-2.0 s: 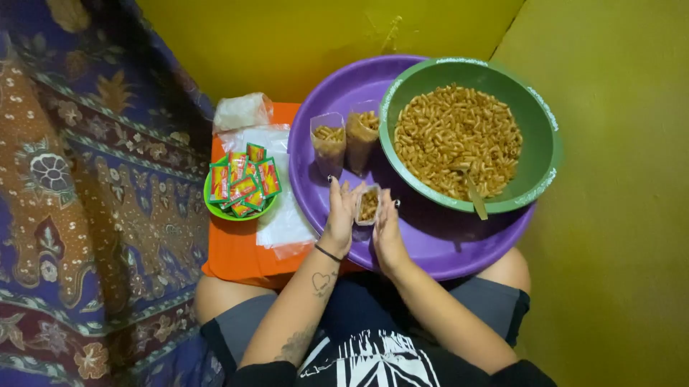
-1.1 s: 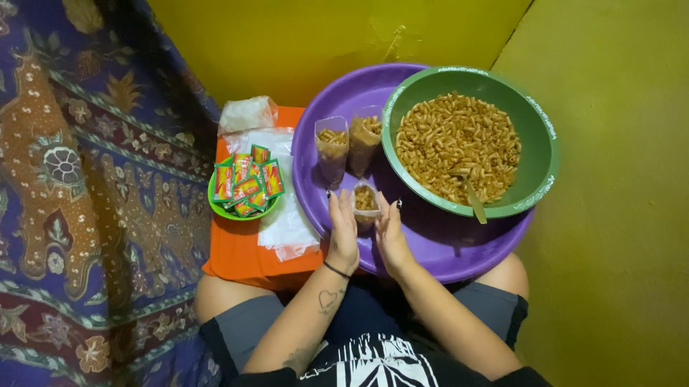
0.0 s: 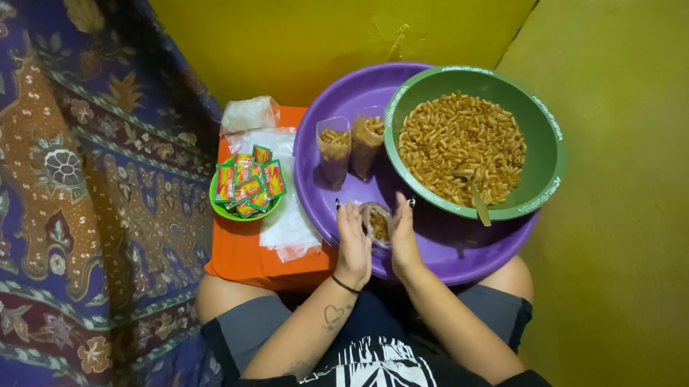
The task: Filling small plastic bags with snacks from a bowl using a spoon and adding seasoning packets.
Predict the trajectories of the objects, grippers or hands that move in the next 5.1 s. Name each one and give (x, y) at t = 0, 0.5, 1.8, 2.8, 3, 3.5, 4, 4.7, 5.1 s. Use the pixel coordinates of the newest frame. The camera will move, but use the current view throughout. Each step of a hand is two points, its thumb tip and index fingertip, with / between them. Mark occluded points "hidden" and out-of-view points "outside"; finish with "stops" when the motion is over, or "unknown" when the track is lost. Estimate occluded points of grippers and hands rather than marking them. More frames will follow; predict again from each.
small clear plastic snack bag: (377, 225) (376, 208) (368, 210) (371, 214) (370, 214) (370, 208) (372, 208) (375, 200) (376, 196)
left hand: (337, 203)/(348, 199) (376, 218)/(368, 188) (351, 205)/(363, 204) (364, 223)/(353, 208) (355, 215)/(365, 211) (355, 213)/(364, 189) (364, 214)/(369, 187) (324, 217)/(316, 203) (261, 257)/(257, 250)
right hand: (410, 202)/(399, 190) (375, 217)/(383, 193) (384, 206)/(375, 202) (390, 202)/(385, 194) (386, 212)/(377, 207) (393, 209)/(384, 201) (387, 204)/(377, 189) (345, 208)/(336, 198) (277, 190)/(291, 169)

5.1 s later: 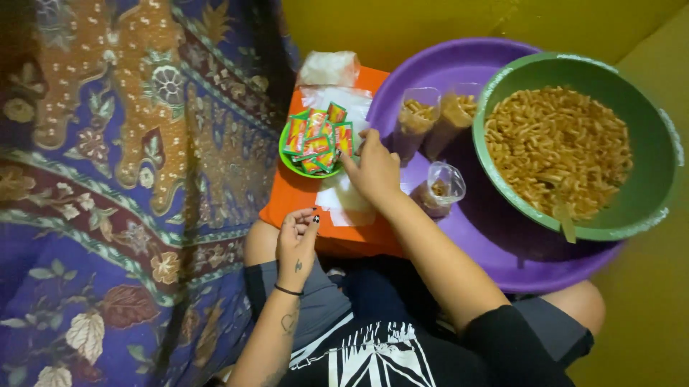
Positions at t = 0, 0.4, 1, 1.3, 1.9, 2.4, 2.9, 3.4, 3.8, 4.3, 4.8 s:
green, red and yellow seasoning packet: (343, 140) (353, 189) (457, 201) (457, 206) (456, 208) (463, 207) (465, 206) (458, 220) (458, 209) (458, 210) (470, 200)
left hand: (315, 219)/(311, 211) (333, 201)/(332, 192) (443, 195)/(440, 198) (435, 193)/(436, 198) (436, 191)/(435, 196) (446, 198)/(446, 202) (445, 198)/(446, 200) (460, 199)/(460, 192) (454, 190)/(455, 191) (449, 190)/(448, 193) (455, 198)/(449, 196)
right hand: (343, 156)/(362, 138) (377, 195)/(376, 172) (457, 207)/(460, 214) (456, 208)/(458, 212) (473, 204)/(468, 211) (482, 197)/(475, 198) (486, 196)/(477, 194) (463, 204)/(462, 214) (463, 199)/(459, 200) (459, 203)/(457, 200) (469, 201)/(468, 194)

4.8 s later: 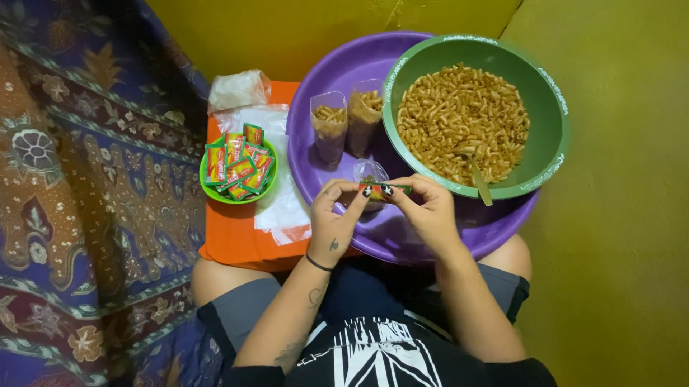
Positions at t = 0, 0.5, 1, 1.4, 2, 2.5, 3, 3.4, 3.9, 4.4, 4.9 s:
small clear plastic snack bag: (370, 180) (370, 180) (367, 188) (363, 189) (365, 191) (357, 196) (359, 197) stops
green, red and yellow seasoning packet: (380, 191) (383, 173) (396, 164) (372, 187) (368, 188) (360, 181) (375, 166) (368, 170) (357, 182) (354, 188) (357, 189)
left hand: (370, 193)/(366, 192) (377, 190)/(371, 189) (359, 179)/(338, 167) (354, 194)/(350, 178) (351, 186)/(356, 176) (344, 185)/(345, 169) (346, 186)/(344, 171) stops
right hand: (385, 192)/(382, 186) (388, 186)/(384, 187) (383, 179)/(390, 169) (370, 197)/(373, 193) (377, 202)/(376, 196) (368, 199)/(371, 192) (372, 185)/(373, 181) (366, 186)/(367, 174) (366, 200)/(372, 202) (361, 199)/(365, 199) (369, 200)/(368, 201)

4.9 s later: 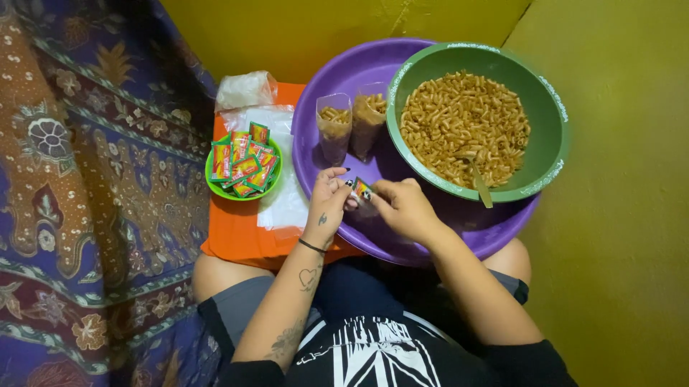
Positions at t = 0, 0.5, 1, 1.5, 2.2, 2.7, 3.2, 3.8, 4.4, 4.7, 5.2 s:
left hand: (348, 187)/(345, 172) (360, 187)/(353, 166) (353, 188)/(344, 167) (354, 188)/(335, 171) (362, 193)/(354, 192) (356, 207)/(364, 187) (372, 219)/(347, 171) (360, 200)/(346, 182) (349, 187)/(350, 189) (365, 198)/(344, 185) (350, 199)/(368, 182)
right hand: (373, 201)/(373, 202) (390, 208)/(388, 208) (370, 206)/(373, 206) (364, 212)/(361, 208) (365, 207)/(361, 192) (368, 197)/(373, 181) (380, 190)/(376, 182) (375, 207)/(378, 199) (386, 179)/(384, 182) (384, 191)/(385, 177) (386, 191)/(382, 178)

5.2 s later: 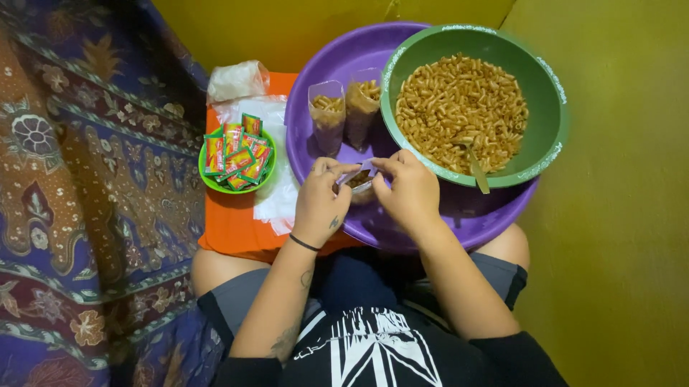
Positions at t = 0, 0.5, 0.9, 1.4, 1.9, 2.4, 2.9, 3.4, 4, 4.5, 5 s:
metal spoon: (476, 166) (476, 166) (476, 166) (476, 166) (476, 166) (476, 166) (476, 166) (476, 166) (487, 140) (503, 137) (464, 144)
left hand: (342, 189)/(360, 171) (350, 184)/(337, 175) (335, 177)/(342, 179) (343, 184)/(351, 184) (362, 199)/(349, 186) (344, 192)/(357, 186) (346, 187)/(355, 173) (359, 189)/(339, 161) (376, 214)/(341, 159) (375, 224)/(324, 151) (372, 220)/(330, 153)
right hand: (378, 180)/(374, 167) (378, 181)/(380, 167) (381, 178)/(375, 180) (391, 170)/(384, 170) (390, 176)/(387, 176) (383, 188)/(371, 182) (380, 186)/(368, 176) (442, 184)/(452, 160) (500, 140)/(500, 129) (537, 126)/(520, 130) (507, 126)/(491, 133)

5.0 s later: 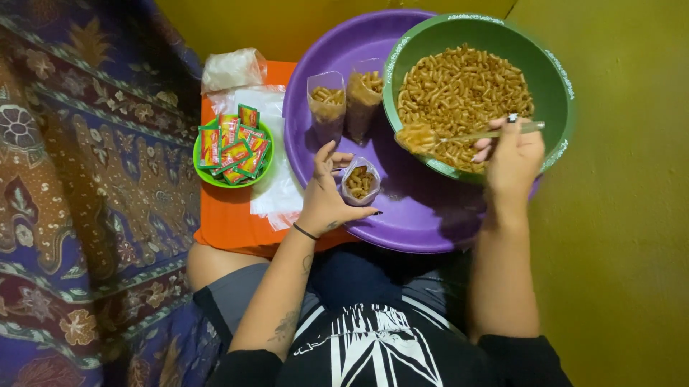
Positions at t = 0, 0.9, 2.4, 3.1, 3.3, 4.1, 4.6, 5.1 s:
small clear plastic snack bag: (361, 183) (361, 183) (363, 179) (365, 174) (365, 174) (366, 176) (375, 178) (378, 174)
metal spoon: (469, 135) (389, 169) (389, 184) (471, 142) (474, 144) (485, 145) (429, 162) (412, 168)
left hand: (374, 213)/(331, 144) (371, 208)/(339, 147) (363, 201)/(343, 149) (366, 199)/(363, 190) (372, 200)/(355, 180) (370, 205)/(339, 143) (375, 199)/(352, 145) (373, 196)/(359, 150)
right hand: (515, 117)/(498, 124) (409, 181)/(393, 175) (401, 187)/(398, 191) (490, 146)/(478, 140) (498, 147)/(485, 143) (529, 142)/(514, 143) (462, 165)/(447, 162) (425, 174)/(422, 177)

